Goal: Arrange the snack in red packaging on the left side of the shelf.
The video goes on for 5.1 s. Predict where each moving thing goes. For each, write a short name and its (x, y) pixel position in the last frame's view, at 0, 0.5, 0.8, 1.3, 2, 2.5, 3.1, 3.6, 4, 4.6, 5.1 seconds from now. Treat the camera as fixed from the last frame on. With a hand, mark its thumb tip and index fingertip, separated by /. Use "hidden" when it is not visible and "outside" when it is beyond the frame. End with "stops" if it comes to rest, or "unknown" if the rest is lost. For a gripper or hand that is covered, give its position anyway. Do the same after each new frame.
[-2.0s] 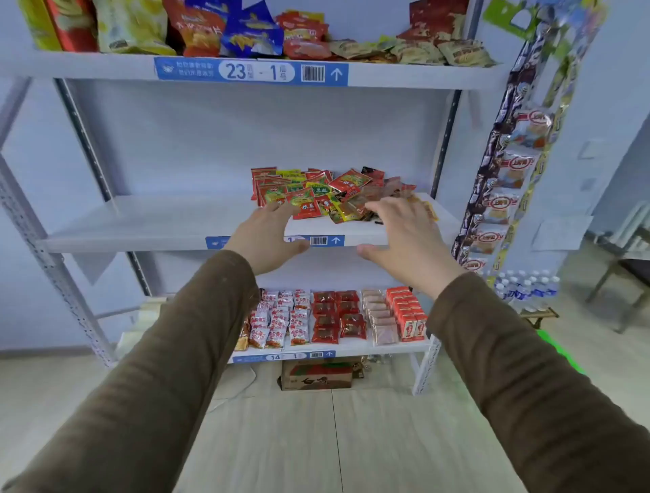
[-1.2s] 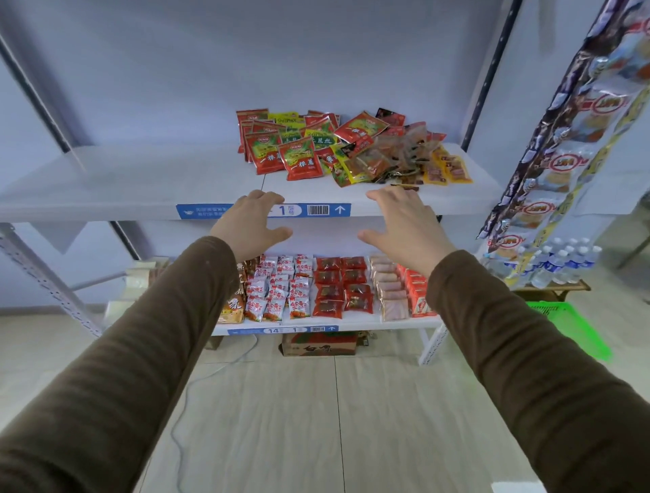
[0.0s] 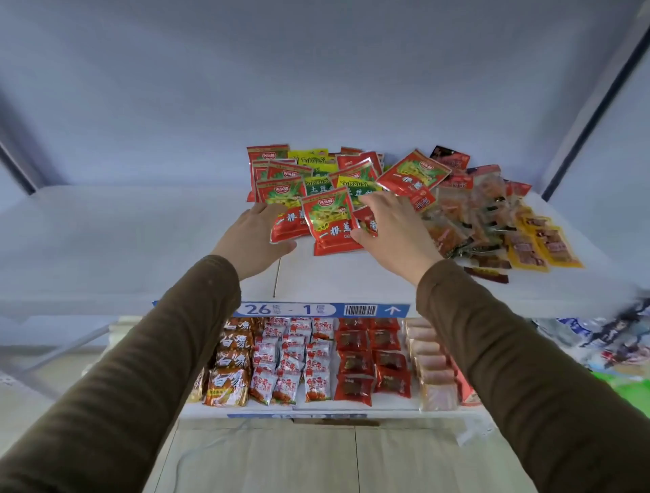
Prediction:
stack of red snack packets: (288, 201) (287, 201) (288, 203) (287, 205) (284, 209) (275, 208) (249, 206) (226, 197) (224, 196) (223, 183) (188, 192)
left hand: (296, 240)/(287, 208) (284, 214)/(277, 182) (275, 208)/(272, 179) (281, 211)/(267, 175) (265, 177)/(257, 178) (277, 190)/(276, 183) (252, 188)/(240, 180) (226, 179)/(220, 176) (220, 177)/(223, 178) (221, 169)/(219, 161) (185, 179)/(177, 167)
right hand: (354, 229)/(363, 197) (325, 214)/(342, 174) (316, 221)/(345, 173) (322, 220)/(343, 164) (287, 202)/(303, 193) (277, 200)/(301, 181) (279, 175)/(283, 175) (259, 186)/(282, 174) (264, 175)/(270, 169) (218, 173)/(238, 165) (188, 184)/(211, 176)

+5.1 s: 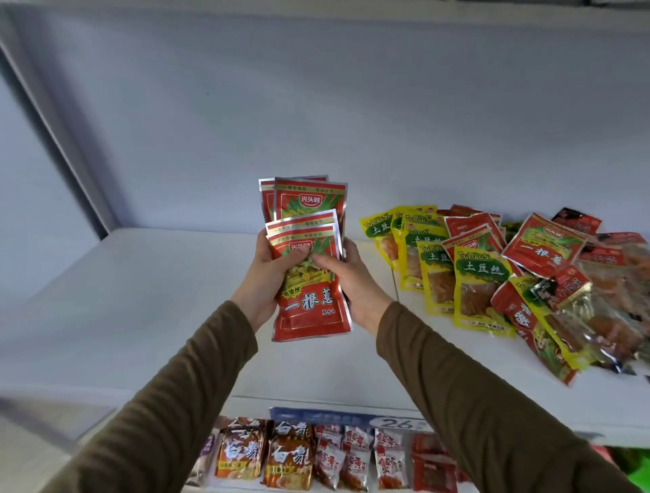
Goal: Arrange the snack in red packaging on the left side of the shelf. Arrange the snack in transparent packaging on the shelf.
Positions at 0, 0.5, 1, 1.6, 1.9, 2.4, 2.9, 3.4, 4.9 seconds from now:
stack of red snack packets: (307, 264) (167, 260) (101, 251) (97, 249) (93, 249) (77, 259) (71, 248) hidden hidden
left hand: (308, 250)/(292, 232) (177, 248)/(166, 231) (111, 239)/(105, 226) (109, 237)/(104, 230) (109, 232)/(84, 219) (111, 233)/(87, 199) (210, 269)/(221, 230) (386, 322)/(401, 272) (559, 261)/(533, 233)
right hand: (310, 256)/(326, 241) (180, 247)/(207, 240) (110, 239)/(147, 233) (105, 240)/(130, 235) (102, 236)/(134, 230) (121, 237)/(159, 225) (226, 268)/(250, 237) (402, 338)/(425, 296) (580, 263)/(594, 253)

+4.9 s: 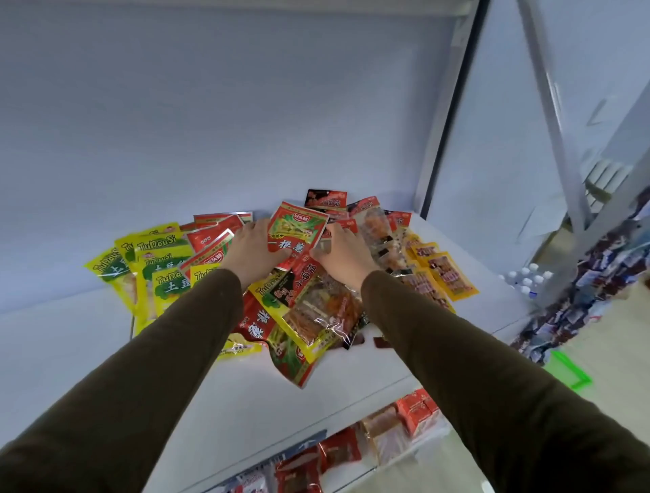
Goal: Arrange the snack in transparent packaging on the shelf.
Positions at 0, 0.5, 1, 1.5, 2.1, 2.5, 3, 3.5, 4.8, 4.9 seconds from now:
bunch of transparent snack packets: (350, 226) (345, 231) (349, 233) (372, 185) (361, 139) (341, 192) (329, 209) (311, 228) (303, 231) (304, 231)
bunch of red snack packets: (296, 231) (293, 227) (291, 219) (286, 224) (325, 227) stops
left hand: (293, 250)/(272, 226) (299, 251)/(276, 215) (300, 239)/(279, 200) (348, 212)/(328, 189) (291, 144)/(332, 176) (304, 165)/(341, 194) (348, 209)/(319, 199) (312, 230)/(298, 225) (304, 233)/(292, 232) (306, 232)/(293, 231)
right hand: (309, 247)/(326, 230) (338, 245)/(361, 200) (354, 220)/(361, 211) (390, 178)/(388, 169) (382, 139)/(379, 133) (352, 182)/(351, 173) (332, 193)/(339, 182) (360, 191)/(354, 187) (413, 176)/(418, 178) (423, 161)/(429, 165)

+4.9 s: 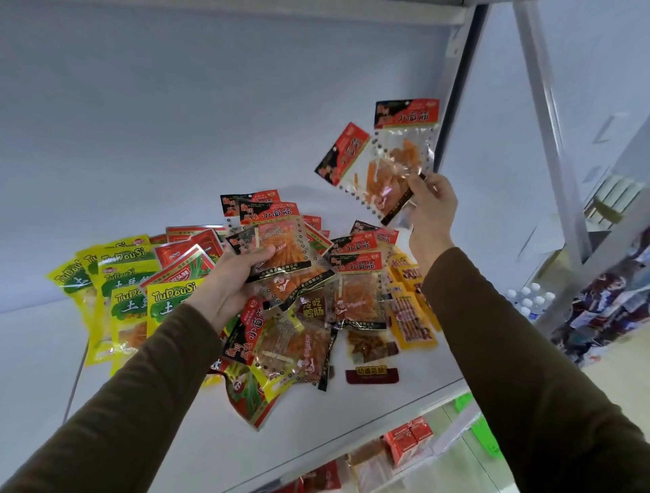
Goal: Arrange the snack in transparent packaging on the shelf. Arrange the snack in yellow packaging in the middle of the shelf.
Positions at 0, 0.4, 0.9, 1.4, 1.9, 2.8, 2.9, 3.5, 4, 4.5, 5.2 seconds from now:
bunch of transparent snack packets: (278, 249) (292, 228) (274, 231) (235, 241) (125, 261) outside outside outside outside outside outside
left hand: (278, 251)/(267, 248) (281, 240)/(265, 234) (273, 218)/(244, 229) (238, 249)/(204, 235) (8, 317)/(27, 294) outside outside outside outside outside outside
right hand: (409, 179)/(415, 184) (337, 228)/(333, 241) (317, 235)/(320, 257) (254, 244)/(261, 239) outside/(98, 244) outside outside outside outside outside outside

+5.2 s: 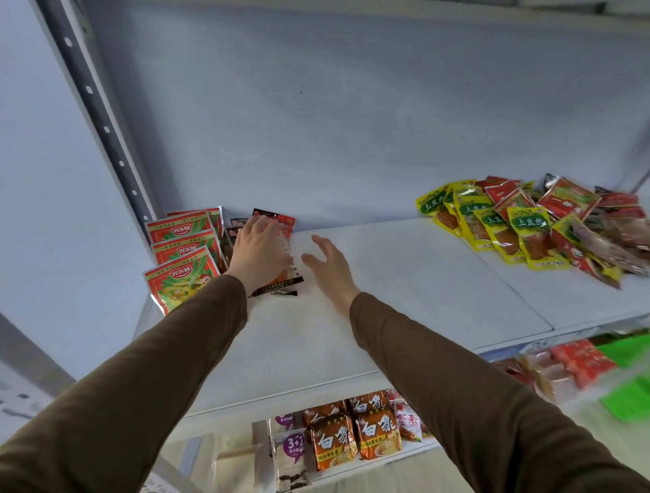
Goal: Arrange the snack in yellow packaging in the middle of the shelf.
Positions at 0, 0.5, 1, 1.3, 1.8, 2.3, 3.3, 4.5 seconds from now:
bunch of transparent snack packets: (270, 252) (255, 241) (255, 241) hidden hidden hidden hidden hidden
bunch of red snack packets: (569, 199) (569, 199) (569, 199) (569, 199) (569, 199) (569, 199) (569, 199) (621, 156)
left hand: (292, 254)/(280, 221) (390, 263)/(384, 219) (553, 270)/(548, 226) (593, 263)/(588, 221) (643, 244)/(636, 209) outside/(633, 205) (635, 234)/(617, 205) (616, 159)/(614, 159)
right hand: (304, 253)/(313, 236) (427, 263)/(441, 232) (586, 268)/(596, 237) (624, 262)/(635, 231) outside outside (649, 218)/(643, 213) (638, 162)/(630, 160)

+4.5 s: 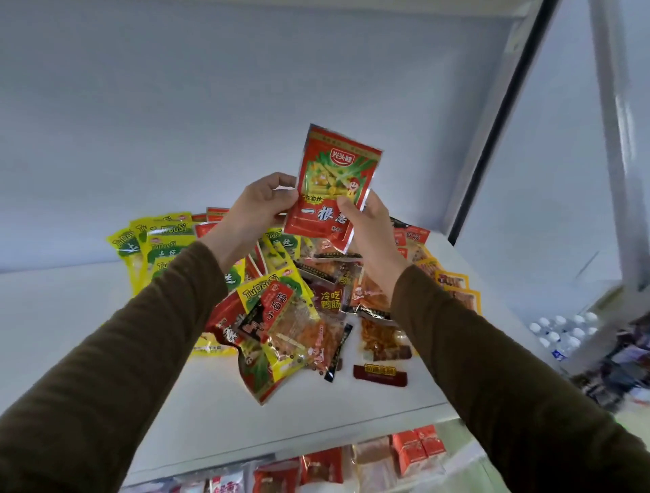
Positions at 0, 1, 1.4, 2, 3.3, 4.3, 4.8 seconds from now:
bunch of red snack packets: (332, 186) (282, 251) (285, 206) (292, 211) (156, 238) (246, 290) (220, 261)
red snack packet: (247, 348) (247, 348) (247, 348) (247, 348) (232, 316) (219, 263) (186, 262)
left hand: (298, 194)/(301, 192) (236, 249)/(231, 238) (259, 183)/(258, 178) (298, 211)/(291, 208) (160, 240)/(154, 233) (231, 234)/(256, 253) (212, 256)/(227, 265)
right hand: (341, 197)/(343, 193) (280, 260)/(286, 249) (295, 215)/(298, 209) (305, 200)/(322, 190) (249, 282)/(257, 278) (229, 225)/(234, 221) (270, 185)/(255, 188)

